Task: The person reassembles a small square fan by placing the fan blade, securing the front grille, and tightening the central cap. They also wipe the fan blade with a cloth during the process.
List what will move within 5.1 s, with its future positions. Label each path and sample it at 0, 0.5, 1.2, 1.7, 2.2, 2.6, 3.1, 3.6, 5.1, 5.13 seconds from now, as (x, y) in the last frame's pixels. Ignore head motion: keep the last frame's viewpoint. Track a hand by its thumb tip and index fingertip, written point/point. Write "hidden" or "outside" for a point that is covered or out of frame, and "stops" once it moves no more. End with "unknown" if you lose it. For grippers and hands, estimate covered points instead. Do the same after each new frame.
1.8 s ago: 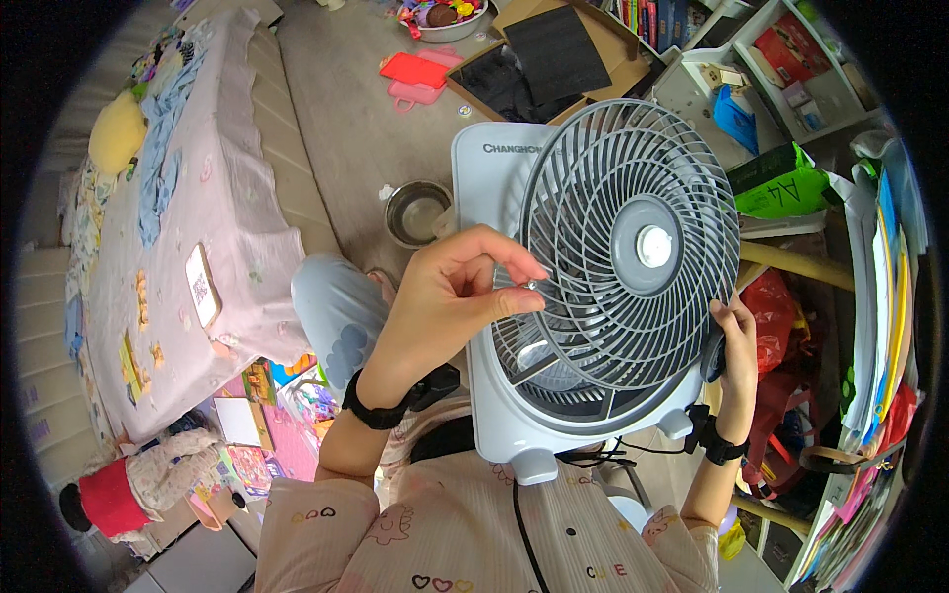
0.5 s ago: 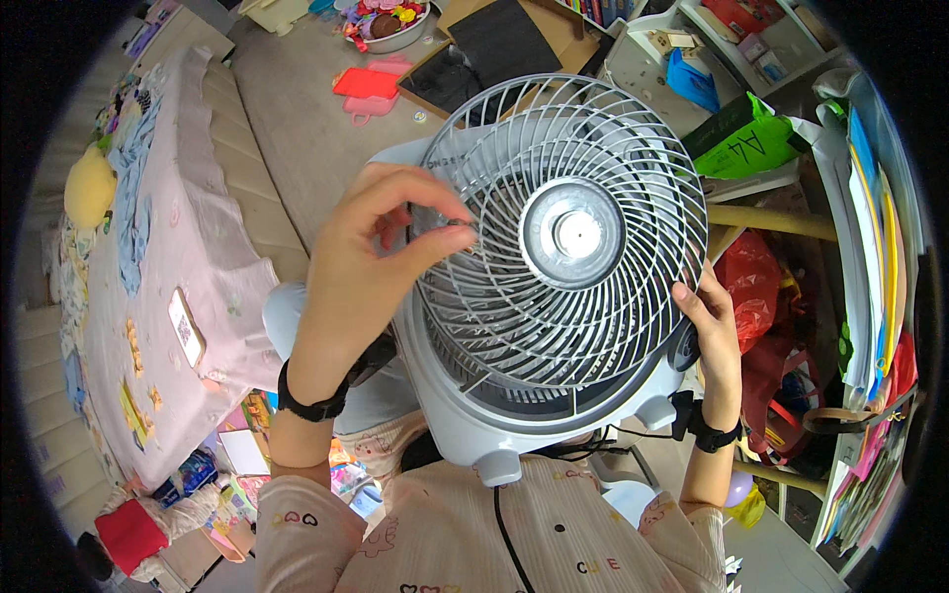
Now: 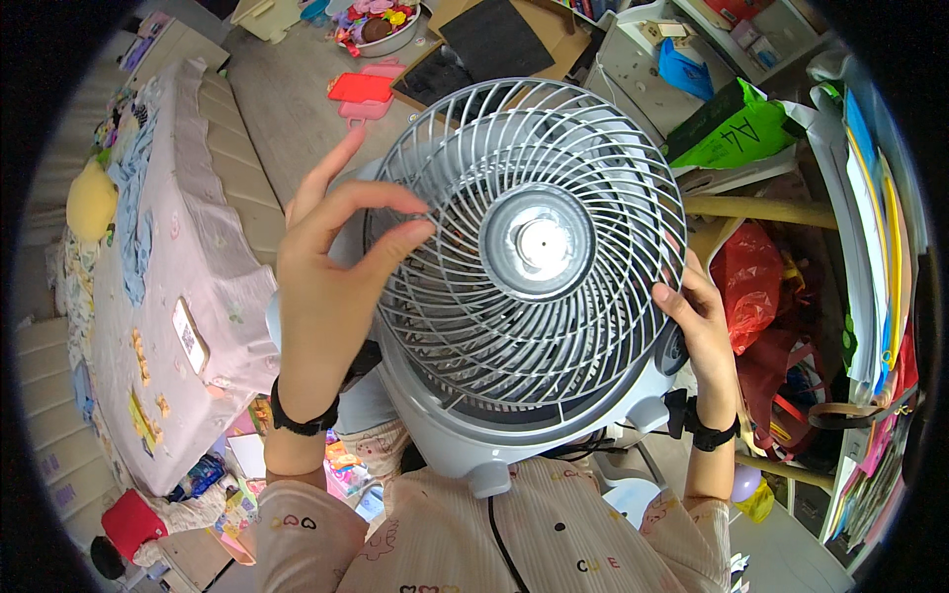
light gray square fan body: (519, 304) (483, 294) (497, 307) (489, 304) (494, 306) (485, 307) stops
round gray spiral fan grille: (534, 242) (479, 264) (305, 166) (484, 326) (510, 323) (498, 322) stops
small metal screw: (429, 216) (362, 250) hidden hidden hidden hidden hidden (414, 371) (467, 411) (466, 409)
left hand: (415, 234)/(408, 214) (354, 264)/(347, 243) (170, 261)/(157, 248) (443, 475)/(447, 469) (457, 461)/(455, 452) (454, 440)/(452, 432) (456, 440)/(457, 430) (409, 377)/(399, 367) (458, 419)/(448, 415) (456, 417)/(446, 412)
right hand: (653, 291)/(652, 280) (623, 282)/(622, 259) (666, 236)/(625, 233) (680, 235)/(624, 242) (620, 280)/(625, 238) (617, 288)/(636, 226) (612, 290)/(622, 235) (616, 291)/(624, 239) (608, 299)/(608, 235) (609, 299)/(608, 235)

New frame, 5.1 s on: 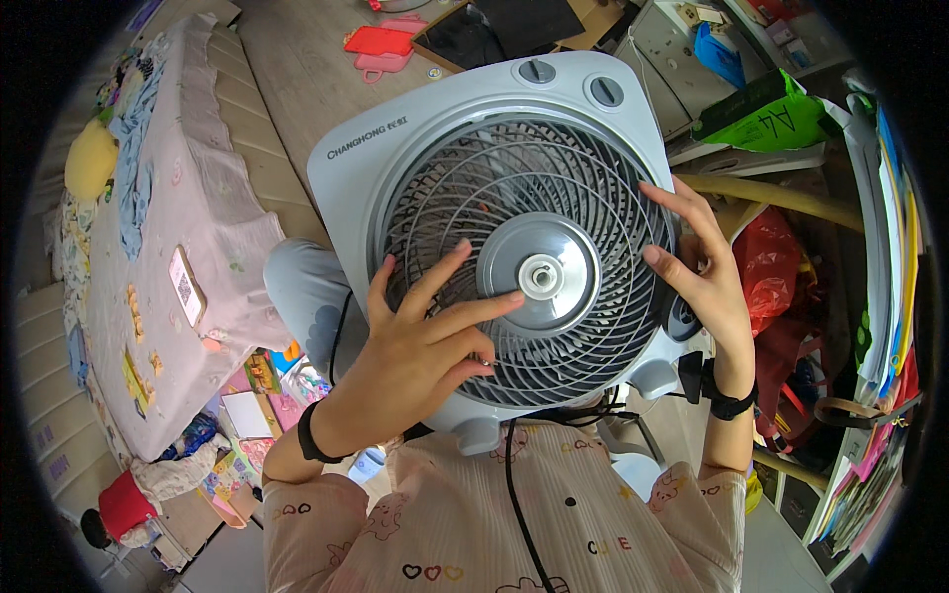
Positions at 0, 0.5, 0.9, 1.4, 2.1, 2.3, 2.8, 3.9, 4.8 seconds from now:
light gray square fan body: (515, 252) (512, 251) (512, 250) (513, 250) (509, 247) (511, 246) (511, 249) (511, 256) (497, 244)
round gray spiral fan grille: (537, 271) (533, 273) (534, 272) (532, 267) (530, 264) (529, 261) (530, 266) (512, 256) (441, 205)
small metal screw: (491, 363) (535, 335) hidden hidden hidden hidden hidden (483, 221) hidden
left hand: (479, 372)/(469, 366) (523, 352)/(519, 337) (525, 303)/(533, 286) (524, 292)/(526, 280) (519, 291)/(521, 282) (518, 288)/(516, 275) (519, 290)/(522, 281) (466, 243)/(453, 227) (371, 201)/(384, 185)
right hand: (648, 257)/(652, 192) (647, 260)/(648, 191) (646, 260)/(647, 192) (647, 257)/(651, 189) (642, 260)/(649, 187) (641, 258)/(650, 182) (641, 258)/(654, 183) (711, 207)/(663, 187) (702, 203)/(660, 177)

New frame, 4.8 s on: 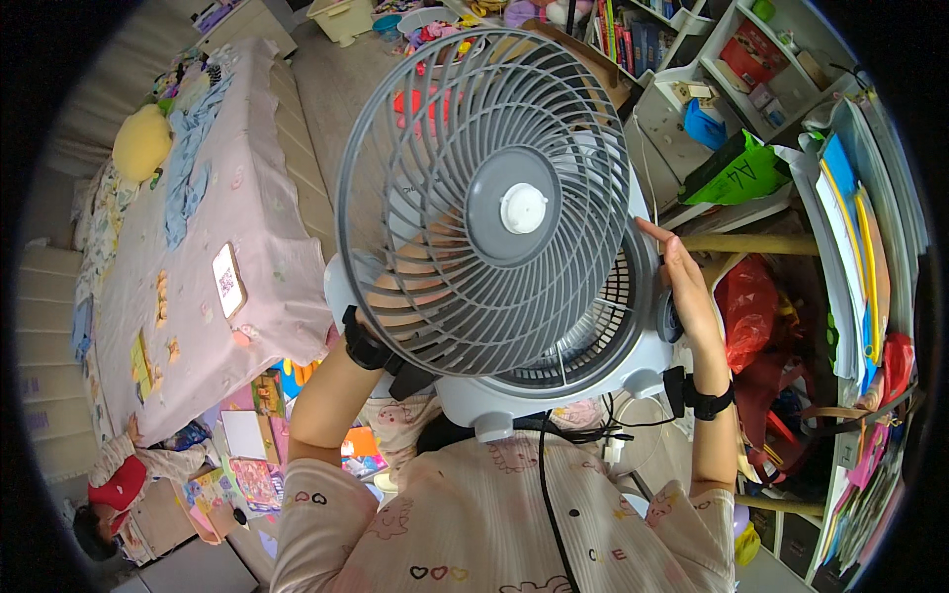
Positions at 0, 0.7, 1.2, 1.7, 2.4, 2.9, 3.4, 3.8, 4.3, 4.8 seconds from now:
light gray square fan body: (519, 271) (538, 281) (540, 284) (536, 282) (532, 283) (547, 284) (569, 284) (579, 276) (574, 280) (586, 277)
round gray spiral fan grille: (504, 206) (505, 181) (557, 269) (544, 283) (550, 285) (570, 289) (596, 292) (598, 286) (602, 280) (612, 281)
small metal screw: hidden hidden (544, 260) (544, 283) (526, 269) (511, 258) hidden hidden hidden hidden
left hand: (467, 196)/(471, 192) (467, 167)/(471, 164) (538, 267)/(532, 259) (536, 286)/(532, 277) (553, 295)/(550, 286) (508, 265)/(498, 255) (436, 227)/(441, 242) (498, 275)/(470, 281) (499, 280)/(471, 270) (517, 287)/(492, 267)
right hand: (671, 236)/(643, 223) (670, 235)/(643, 228) (705, 235)/(650, 227) (641, 276)/(643, 225) (655, 273)/(649, 241) (667, 279)/(661, 252) (671, 294)/(685, 260) (676, 295)/(697, 267) (609, 293)/(624, 272) (620, 294)/(634, 277)

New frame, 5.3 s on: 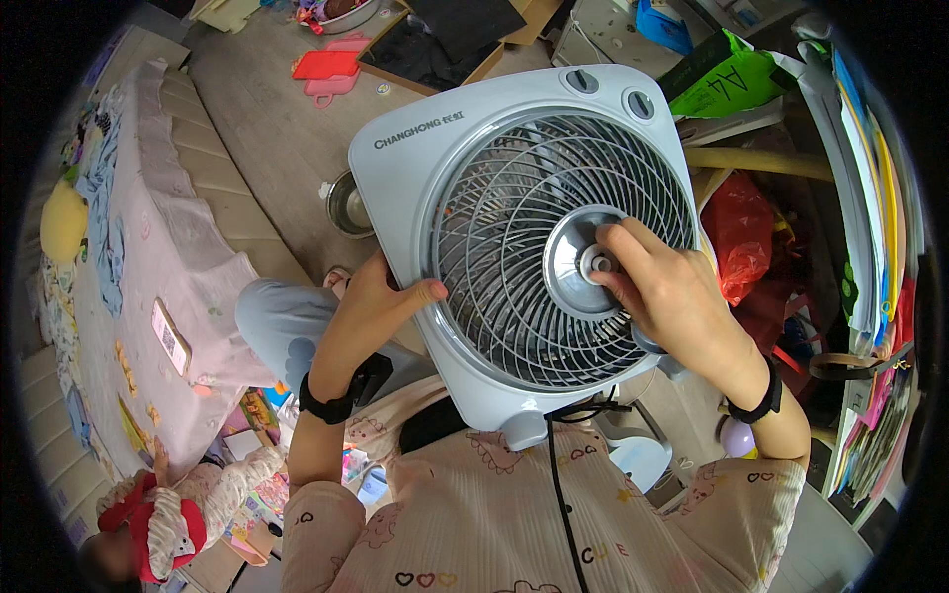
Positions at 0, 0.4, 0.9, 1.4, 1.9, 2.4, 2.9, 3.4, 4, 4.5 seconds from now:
round gray spiral fan grille: (587, 259) (585, 251) (595, 249) (603, 250) (610, 255) (607, 260) (608, 262) (596, 255) (593, 248) (594, 263)
left hand: (451, 286)/(420, 260) (457, 281)/(425, 257) (456, 280)/(427, 258) (427, 226)/(428, 237) (436, 226)/(434, 235) (441, 227)/(437, 235) (434, 226)/(432, 230) (425, 232)/(426, 230) stops
right hand: (603, 274)/(611, 247) (596, 268)/(609, 248) (612, 267)/(630, 252) (616, 273)/(630, 247) (604, 327)/(638, 196) (593, 327)/(646, 200) (616, 327)/(658, 209) (674, 289)/(674, 260) (683, 296)/(683, 272) (603, 344)/(648, 233)

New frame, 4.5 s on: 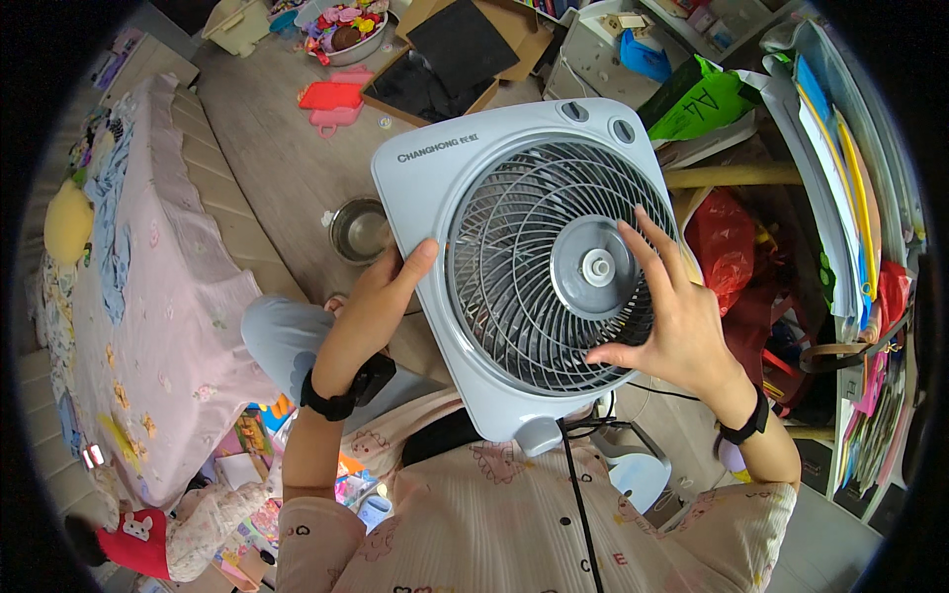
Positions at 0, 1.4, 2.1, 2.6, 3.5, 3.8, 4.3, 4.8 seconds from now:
light gray square fan body: (544, 262) (533, 259) (527, 260) (529, 263) (521, 244) (524, 237) (528, 241) (516, 244)
round gray spiral fan grille: (587, 267) (577, 263) (566, 261) (566, 253) (562, 116) (539, 126) (523, 137) (547, 137)
left hand: (430, 244)/(427, 251) (420, 240)/(423, 253) (407, 251)/(413, 265) (401, 239)/(414, 264) (362, 166)/(367, 214) (355, 156)/(347, 212) (360, 144)/(346, 206) (351, 167)/(336, 226)
right hand: (599, 341)/(633, 238) (598, 338)/(627, 262) (630, 353)/(635, 338) (616, 394)/(646, 351) (688, 178)/(661, 124) (666, 196)/(632, 128) (646, 213)/(623, 124) (690, 229)/(651, 116)

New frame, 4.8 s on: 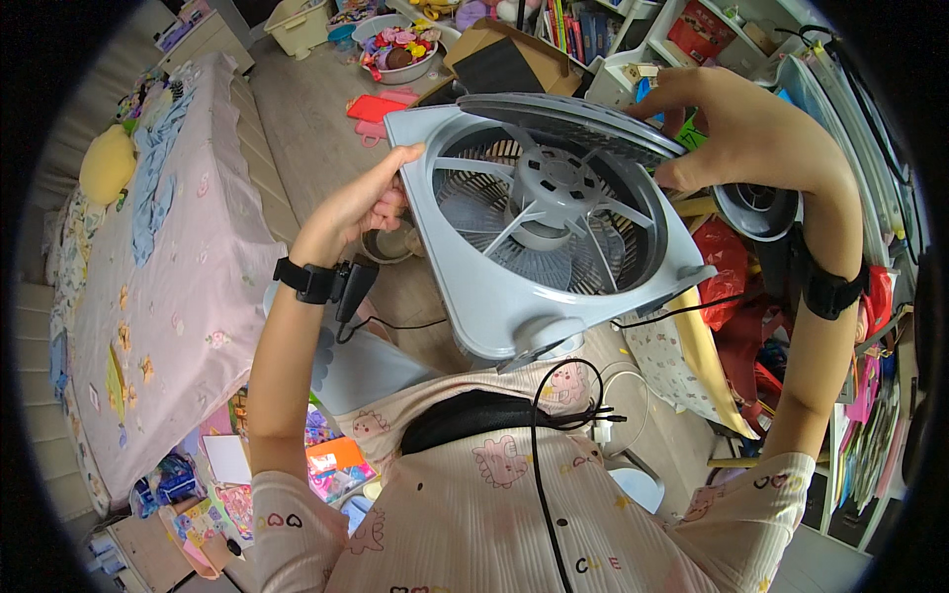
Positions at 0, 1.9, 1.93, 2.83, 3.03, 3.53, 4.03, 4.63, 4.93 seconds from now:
light gray square fan body: (541, 222) (532, 237) (532, 237) (528, 243) stops
round gray spiral fan grille: (574, 123) (567, 217) (568, 218) (565, 236) (569, 237) (568, 244) (568, 245) (566, 248) (567, 254)
left hand: (421, 142)/(398, 186) (417, 194)/(419, 236) (417, 195)/(419, 237) (419, 204)/(425, 243) (421, 211)/(421, 249) (420, 217)/(423, 252) (417, 219)/(422, 254) (418, 228)/(416, 248) (413, 220)/(416, 256)
right hand: (668, 180)/(642, 116) (581, 232)/(586, 196) (580, 234)/(586, 199) (566, 299)/(566, 179) (566, 290)/(569, 177) (575, 312)/(583, 229) (582, 306)/(586, 188) (603, 230)/(619, 179) (633, 175)/(634, 168)

